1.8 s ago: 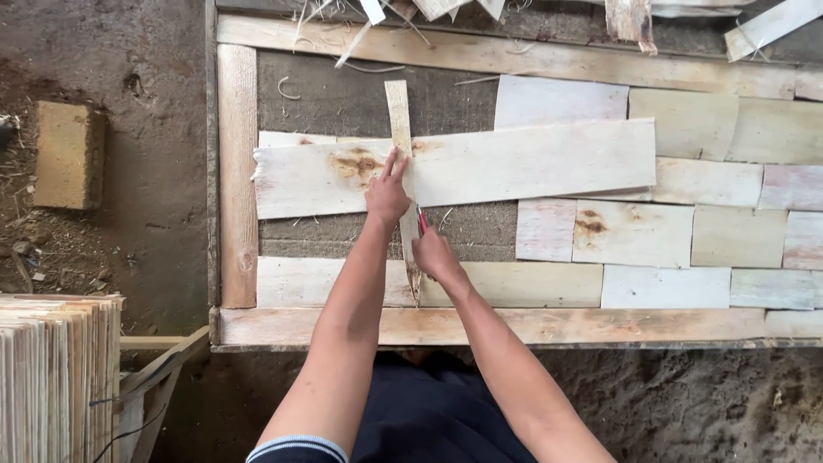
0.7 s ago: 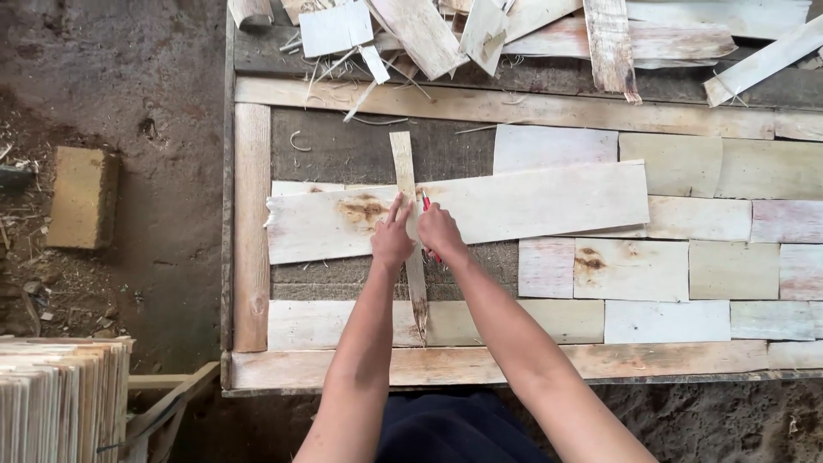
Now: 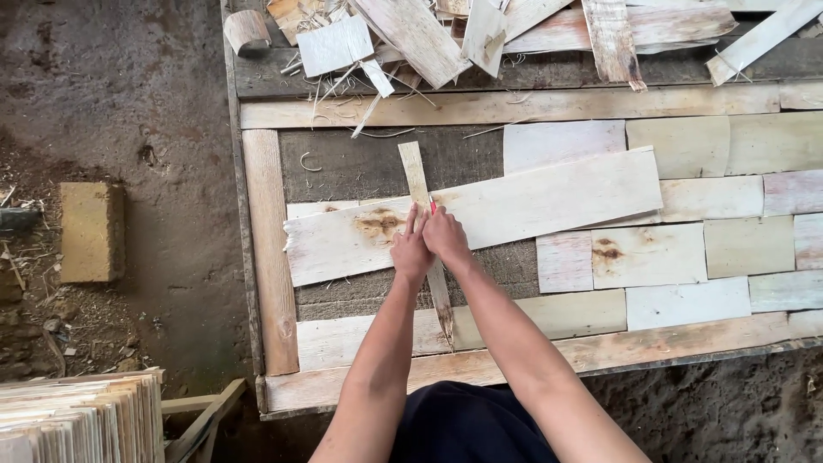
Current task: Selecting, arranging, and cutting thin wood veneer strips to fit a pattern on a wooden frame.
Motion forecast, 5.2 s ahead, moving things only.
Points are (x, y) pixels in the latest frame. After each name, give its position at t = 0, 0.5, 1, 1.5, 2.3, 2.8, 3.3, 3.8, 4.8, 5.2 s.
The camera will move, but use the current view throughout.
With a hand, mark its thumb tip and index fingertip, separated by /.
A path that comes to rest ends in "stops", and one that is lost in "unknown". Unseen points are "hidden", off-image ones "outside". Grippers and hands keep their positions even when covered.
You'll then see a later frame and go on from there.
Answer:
red utility knife: (433, 208) (429, 210) (433, 217) (441, 247) (449, 282) (446, 227) (437, 209) (437, 213) (451, 274) (456, 292)
right hand: (431, 224)/(434, 225) (426, 218)/(431, 222) (429, 227)/(435, 228) (438, 261)/(443, 257) (451, 301)/(452, 289) (448, 235)/(450, 237) (438, 215)/(441, 216) (436, 224)/(439, 223) (453, 294)/(452, 284) (441, 300)/(459, 293)

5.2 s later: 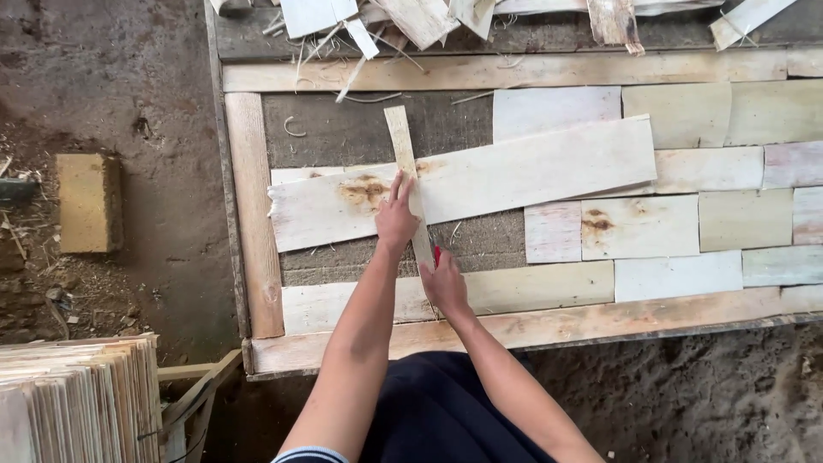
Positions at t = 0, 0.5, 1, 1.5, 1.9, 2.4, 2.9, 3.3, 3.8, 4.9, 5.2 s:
red utility knife: (437, 257) (451, 259) (539, 215) (542, 162) (497, 276) (496, 308) (506, 317) (505, 323) (495, 344) (486, 325) (505, 305)
narrow wooden straightedge strip: (415, 211) (432, 208) (561, 165) (558, 97) stops
long pale veneer strip: (464, 181) (464, 181) (463, 189) (465, 191) (463, 210) (506, 239) (504, 249) (489, 250) (482, 266) (414, 235) (395, 205)
left hand: (413, 220)/(412, 180) (395, 193)/(388, 171) (410, 192)/(399, 166) (409, 182)/(401, 177) (412, 193)/(408, 187) (425, 209)/(406, 213) (434, 211)/(420, 218) (441, 211)/(424, 216) (420, 227)/(460, 227) (519, 316)/(506, 289) (523, 301)/(495, 263)
right hand: (421, 265)/(441, 259) (429, 271)/(447, 265) (522, 194)/(528, 205) (542, 144)/(539, 148) (497, 242)/(489, 257) (541, 260)/(529, 269) (557, 278)/(534, 262) (552, 273)/(526, 261) (529, 275)/(504, 277) (572, 262)/(526, 245) (584, 272)/(535, 246)

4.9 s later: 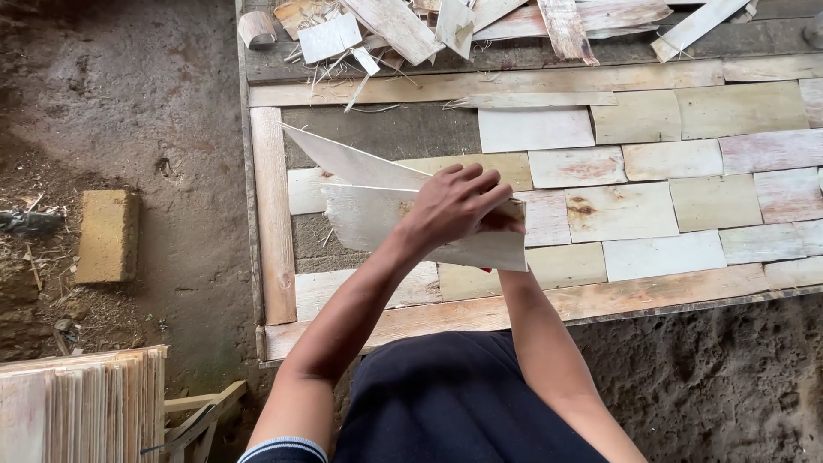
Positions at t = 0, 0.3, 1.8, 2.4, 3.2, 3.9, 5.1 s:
red utility knife: (487, 269) (503, 251) (492, 235) (452, 229) (507, 224) (511, 260) (439, 212)
long pale veneer strip: (418, 194) (400, 167) (317, 264) (301, 258) (390, 207) (393, 238) (389, 241)
left hand: (512, 223)/(498, 197) (512, 197)/(486, 169) (354, 220)/(351, 208) (363, 210)/(353, 200) (352, 243)/(336, 179) (351, 272)/(335, 213) (419, 260)/(411, 218)
right hand: (555, 196)/(516, 194) (566, 206)/(524, 197) (485, 205)/(487, 219) (425, 241)/(443, 209) (501, 195)/(504, 203) (501, 234)/(508, 242) (439, 217)/(445, 224)

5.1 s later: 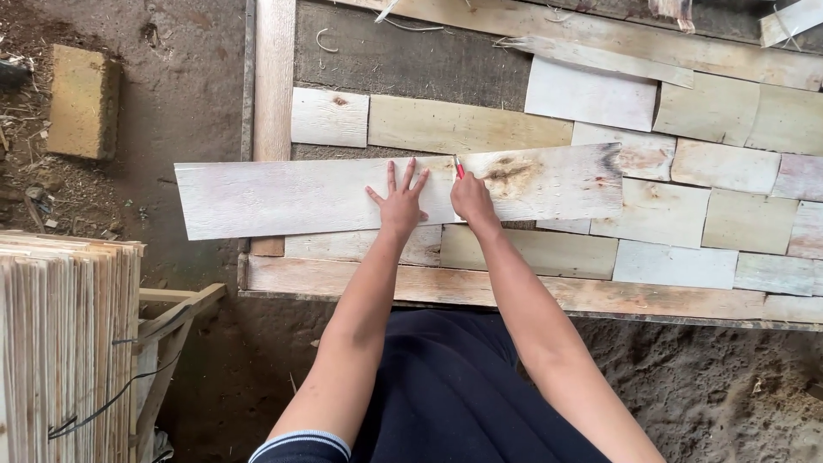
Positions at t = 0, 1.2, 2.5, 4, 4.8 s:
red utility knife: (460, 172) (459, 173) (462, 219) (464, 233) (489, 248)
right hand: (459, 179)/(463, 186) (460, 182)/(464, 186) (460, 231)/(464, 230) (465, 244)/(464, 247) (489, 231)/(483, 236)

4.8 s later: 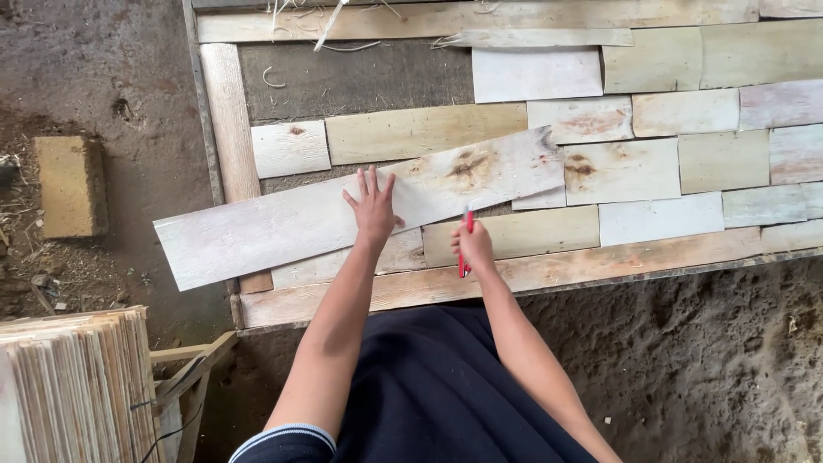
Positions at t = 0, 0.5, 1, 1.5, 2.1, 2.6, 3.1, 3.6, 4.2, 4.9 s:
red utility knife: (465, 240) (481, 222) (487, 210) (479, 222) (487, 222) (481, 220) (479, 217) (469, 209) (442, 219) (418, 211)
long pale veneer strip: (363, 210) (367, 205) (383, 197) (374, 206) (394, 190) (383, 198) (388, 184) (360, 200) (345, 202) (343, 203)
left hand: (402, 226)/(393, 177) (385, 181)/(381, 166) (387, 157)/(375, 165) (372, 152)/(370, 166) (370, 146)/(368, 159) (370, 144)/(369, 156) (365, 145)/(360, 151) (376, 161)/(362, 161) (398, 201)/(398, 168) (399, 210)/(406, 175)
right hand: (462, 224)/(457, 230) (469, 209)/(471, 212) (477, 188)/(481, 199) (475, 196)/(481, 211) (481, 197)/(487, 207) (479, 197)/(486, 208) (472, 192)/(483, 197) (459, 189)/(469, 195) (428, 213)/(430, 223) (416, 218)/(421, 225)

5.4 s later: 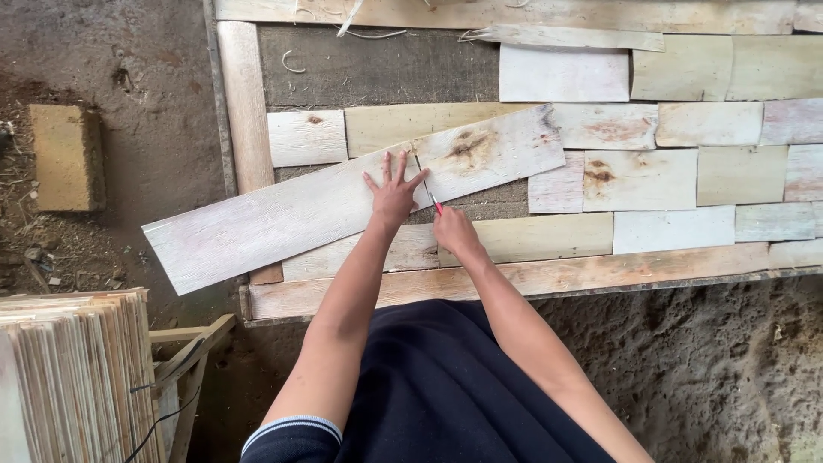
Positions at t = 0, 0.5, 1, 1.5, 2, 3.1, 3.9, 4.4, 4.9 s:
red utility knife: (438, 210) (437, 210) (433, 216) (434, 225) (473, 212) (484, 213) stops
long pale veneer strip: (359, 197) (356, 198) (355, 198) (352, 197) (356, 196) (297, 222) (301, 223) stops
short veneer piece with brown knot: hidden hidden hidden hidden hidden (526, 152) (540, 160) (540, 168) (528, 166)
left hand: (417, 208)/(427, 172) (416, 208)/(426, 173) (416, 209)/(423, 172) (410, 206)/(421, 172) (421, 217)/(415, 158) (424, 218)/(409, 151) (440, 208)/(440, 193) (441, 198)/(440, 184) (445, 195)/(442, 180)
right hand: (433, 219)/(439, 229) (433, 219)/(437, 228) (436, 226)/(438, 230) (436, 237)/(438, 236) (463, 196)/(467, 202) (476, 194)/(487, 194) (485, 194)/(500, 199) stops

